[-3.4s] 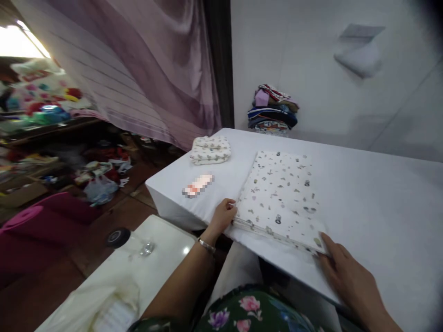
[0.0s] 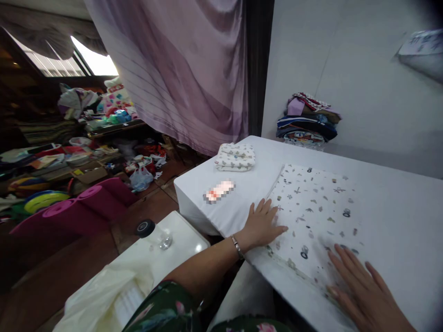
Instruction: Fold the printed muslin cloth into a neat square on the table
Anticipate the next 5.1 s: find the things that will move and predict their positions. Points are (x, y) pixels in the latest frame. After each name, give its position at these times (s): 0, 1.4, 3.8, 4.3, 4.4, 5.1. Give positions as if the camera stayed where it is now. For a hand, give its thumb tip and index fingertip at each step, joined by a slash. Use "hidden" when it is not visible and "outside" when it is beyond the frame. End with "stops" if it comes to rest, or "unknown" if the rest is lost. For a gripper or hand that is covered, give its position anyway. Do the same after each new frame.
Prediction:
white muslin cloth with small scattered prints: (314, 214) (315, 213) (314, 218) (306, 217) (305, 216) (307, 212)
left hand: (288, 228)/(279, 208) (301, 209)/(294, 193) (312, 175)/(304, 167) (304, 173)/(296, 165) (304, 171)/(296, 165) (287, 198)/(283, 187)
right hand: (332, 287)/(326, 254) (338, 219)/(340, 209) (326, 182)/(329, 182) (326, 181)/(330, 176) (326, 180)/(329, 175) (326, 231)/(328, 216)

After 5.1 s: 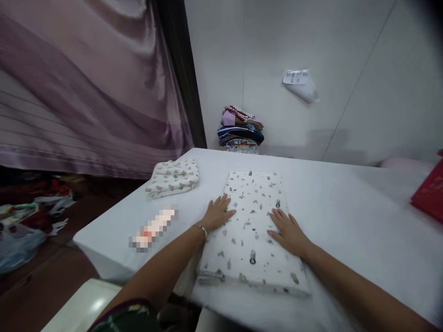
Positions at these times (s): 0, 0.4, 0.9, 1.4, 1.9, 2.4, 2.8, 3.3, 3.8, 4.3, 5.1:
white muslin cloth with small scattered prints: (253, 219) (253, 218) (255, 222) (256, 224) (258, 228) (264, 237) (265, 237) (266, 236) (269, 236) (261, 237) (270, 237)
left hand: (234, 211)/(230, 199) (217, 245)/(216, 227) (207, 288)/(214, 268) (199, 282)/(217, 267) (211, 284)/(229, 271) outside/(251, 311) (225, 226)/(224, 224) (227, 222)/(226, 221) (228, 208)/(226, 210) (232, 192)/(225, 193) (230, 180)/(228, 180)
right hand: (269, 232)/(269, 215) (293, 285)/(283, 255) (317, 308)/(303, 279) (312, 295)/(293, 280) (334, 288)/(310, 269) (347, 311)/(325, 288) outside/(246, 303) (260, 331)/(239, 307) outside/(240, 306) (304, 281)/(301, 256) (320, 245)/(320, 246)

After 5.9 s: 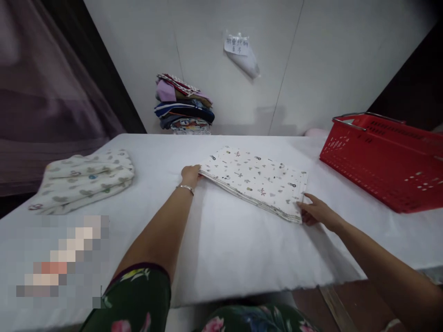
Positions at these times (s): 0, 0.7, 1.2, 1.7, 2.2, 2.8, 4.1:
white muslin cloth with small scattered prints: (255, 179) (249, 183) (248, 182) (251, 181) (251, 184) (252, 185) (255, 189)
right hand: (297, 201)/(304, 194) (292, 210)/(293, 199) (265, 209)/(262, 209) (284, 218)/(272, 208) (307, 212)/(294, 205) (262, 208)/(258, 206) (261, 215)/(259, 210)

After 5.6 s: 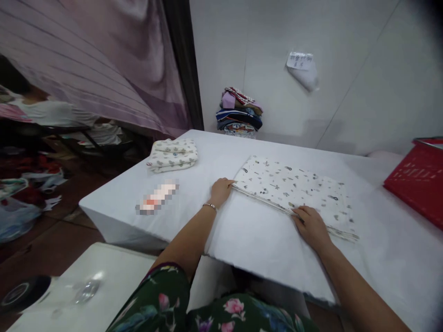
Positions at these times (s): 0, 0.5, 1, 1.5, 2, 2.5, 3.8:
white muslin cloth with small scattered prints: (293, 191) (286, 184) (285, 184) (284, 184) (282, 184) (282, 184) (286, 190)
right hand: (294, 215)/(291, 212) (295, 215)/(290, 208) (296, 214)/(290, 208) (358, 225)/(354, 230) (348, 228)/(358, 240) (346, 229)/(362, 238) (346, 232)/(354, 238)

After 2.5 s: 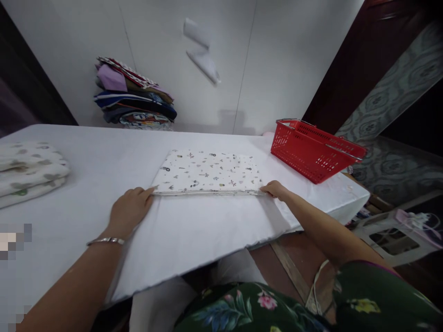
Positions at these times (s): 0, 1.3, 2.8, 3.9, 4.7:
white muslin cloth with small scattered prints: (210, 172) (214, 177) (218, 177) (223, 179) (224, 178)
left hand: (151, 195)/(153, 191) (150, 199)/(154, 193) (194, 201)/(195, 200) (160, 184)/(155, 185) (165, 173)/(161, 182)
right hand: (260, 189)/(268, 191) (260, 191)/(265, 193) (231, 197)/(225, 197) unknown

